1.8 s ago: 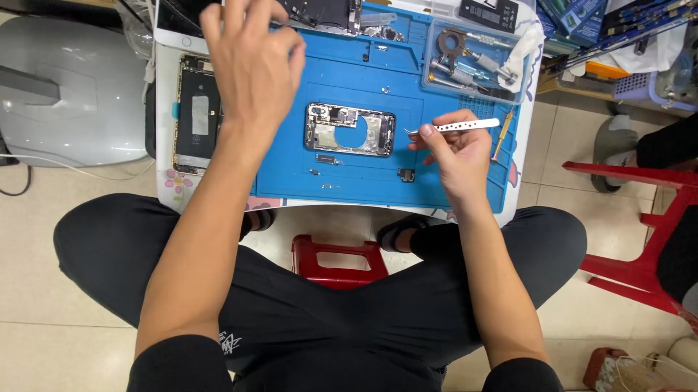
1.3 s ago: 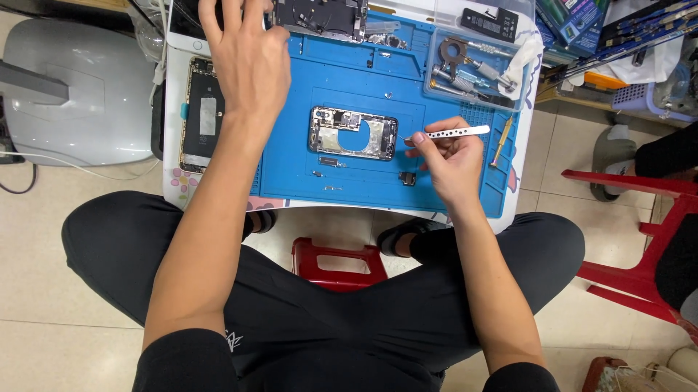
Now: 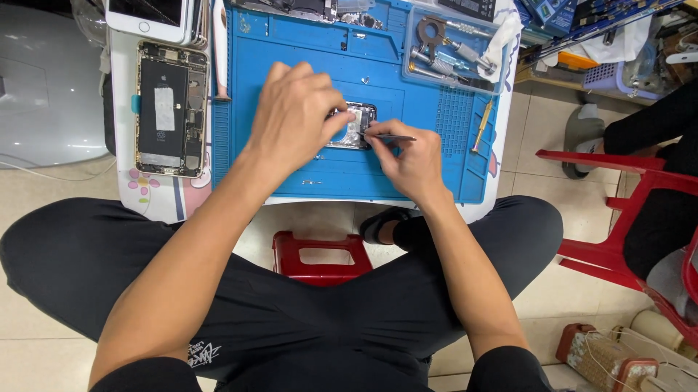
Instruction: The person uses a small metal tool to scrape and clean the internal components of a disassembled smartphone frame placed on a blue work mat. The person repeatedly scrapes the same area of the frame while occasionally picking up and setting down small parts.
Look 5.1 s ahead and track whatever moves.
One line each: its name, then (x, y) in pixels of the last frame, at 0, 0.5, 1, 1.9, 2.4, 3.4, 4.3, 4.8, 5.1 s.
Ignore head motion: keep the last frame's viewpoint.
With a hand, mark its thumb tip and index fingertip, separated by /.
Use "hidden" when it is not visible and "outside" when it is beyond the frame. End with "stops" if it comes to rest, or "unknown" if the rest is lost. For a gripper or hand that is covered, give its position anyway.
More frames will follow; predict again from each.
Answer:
left hand: (353, 117)/(340, 108) (346, 144)/(345, 121) (340, 143)/(341, 126) stops

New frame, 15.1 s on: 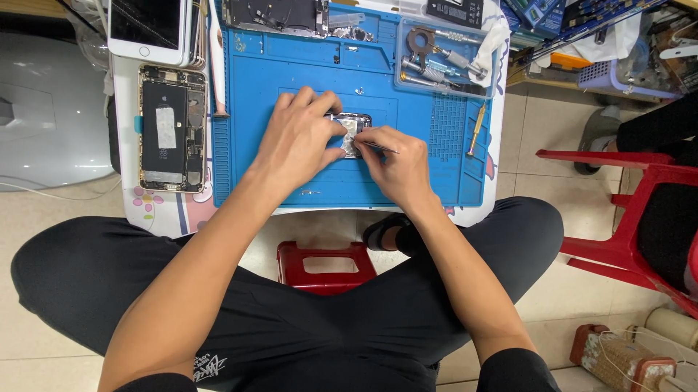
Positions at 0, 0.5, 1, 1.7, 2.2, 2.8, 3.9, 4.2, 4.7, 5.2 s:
metal tweezers with perforated handle: (375, 146) (377, 144) (374, 143) (374, 145) (376, 146) (394, 141) (406, 145) (405, 151) (408, 151) (412, 145)
left hand: (337, 154)/(338, 136) (337, 154)/(339, 137) (338, 154)/(338, 137) (337, 154)/(337, 137) (344, 152)/(342, 135) (353, 140)/(351, 140) (354, 130)/(360, 133) (355, 138)/(356, 141) (315, 94)/(310, 102) (333, 92)/(343, 88)
right hand: (363, 139)/(356, 139) (363, 139)/(356, 139) (363, 139)/(357, 139) (362, 139)/(356, 139) (360, 139)/(357, 139) (363, 140)/(363, 138) (369, 142)/(371, 138) (369, 144)/(368, 138) (376, 140)/(377, 136) (381, 135)/(389, 130)

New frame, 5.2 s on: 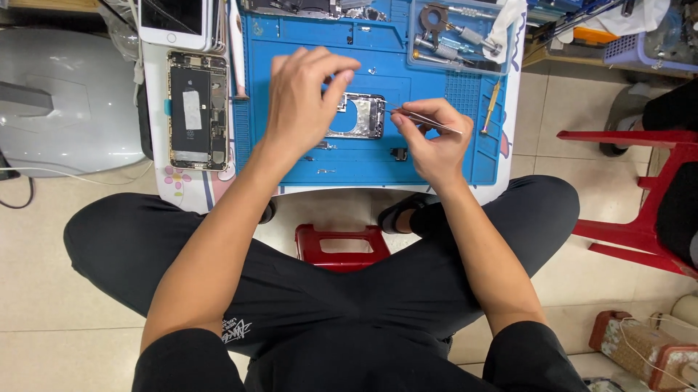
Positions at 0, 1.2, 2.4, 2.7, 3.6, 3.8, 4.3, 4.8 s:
metal tweezers with perforated handle: (426, 122) (425, 132) (425, 121) (421, 135) (444, 144) (427, 145) (432, 131) (422, 134)
left hand: (350, 71)/(359, 68) (367, 126)/(365, 140) (301, 34)/(283, 56) (375, 134)/(383, 128) (331, 121)/(333, 124) (342, 122)/(348, 122) (311, 51)/(309, 56) (372, 124)/(375, 123)
right hand: (397, 113)/(404, 108) (393, 129)/(394, 126) (401, 115)/(400, 108) (392, 133)/(391, 129) (414, 141)/(415, 138) (404, 143)/(403, 139) (408, 129)/(404, 124) (399, 126)/(396, 119)

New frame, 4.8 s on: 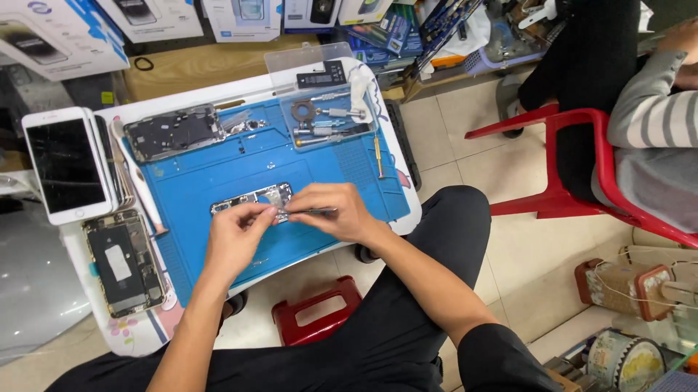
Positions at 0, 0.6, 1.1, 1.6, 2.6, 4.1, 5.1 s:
metal tweezers with perforated handle: (309, 211) (326, 173) (320, 184) (325, 187) (320, 250) (339, 174) (299, 200)
left hand: (275, 211)/(278, 208) (194, 228)/(203, 228) unknown
right hand: (289, 211)/(282, 209) (306, 173)/(300, 172) (304, 181)/(297, 180) (314, 195)/(307, 179) (308, 263)/(308, 264) (319, 178)/(318, 177) (287, 205)/(283, 205)

